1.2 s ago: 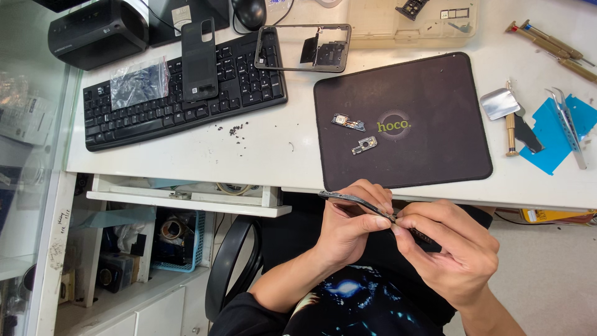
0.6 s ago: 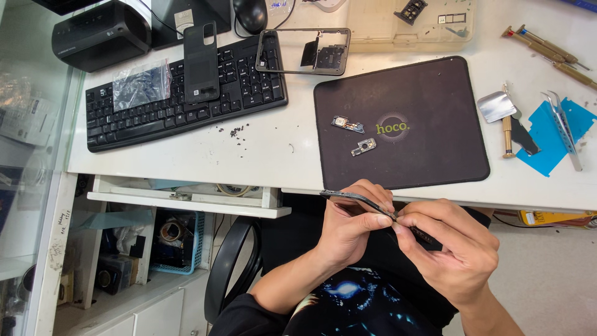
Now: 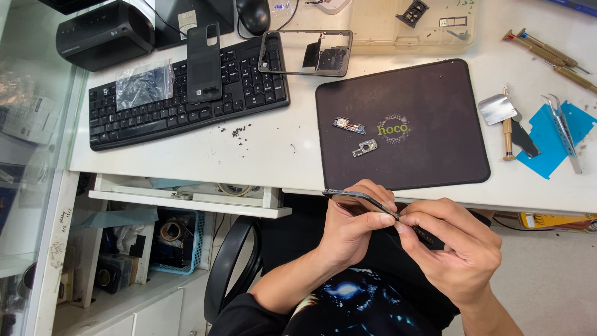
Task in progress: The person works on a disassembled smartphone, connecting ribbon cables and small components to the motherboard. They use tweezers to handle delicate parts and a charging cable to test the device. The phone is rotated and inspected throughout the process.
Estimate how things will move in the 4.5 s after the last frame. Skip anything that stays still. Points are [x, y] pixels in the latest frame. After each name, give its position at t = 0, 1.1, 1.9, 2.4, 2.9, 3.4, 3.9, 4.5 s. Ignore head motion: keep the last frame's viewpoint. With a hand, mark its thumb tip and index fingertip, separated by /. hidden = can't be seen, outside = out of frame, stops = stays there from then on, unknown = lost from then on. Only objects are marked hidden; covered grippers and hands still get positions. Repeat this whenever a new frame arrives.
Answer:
disassembled black smartphone: [383, 211] [386, 209] [389, 212] [385, 211] [367, 218] [371, 217] [375, 210] [385, 199]
left hand: [392, 221]/[386, 209] [393, 217]/[386, 206] [392, 220]/[387, 211] [389, 222]/[382, 213] [374, 228]/[368, 219] [376, 226]/[369, 217] [379, 219]/[374, 212] [386, 202]/[384, 195]
right hand: [400, 221]/[406, 211] [401, 216]/[407, 208] [401, 221]/[409, 213] [397, 222]/[404, 215] [382, 229]/[389, 220] [383, 227]/[390, 218] [389, 224]/[396, 215] [400, 209]/[403, 199]

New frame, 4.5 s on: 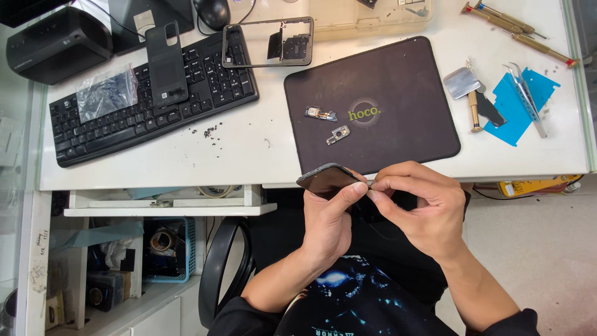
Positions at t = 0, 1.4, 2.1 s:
disassembled black smartphone: [358, 184] [415, 133] [389, 111]
left hand: [360, 187]/[358, 180] [374, 172]/[363, 126] [334, 208]/[337, 186]
right hand: [374, 192]/[376, 182] [423, 155]/[436, 140] [388, 139]/[385, 115]

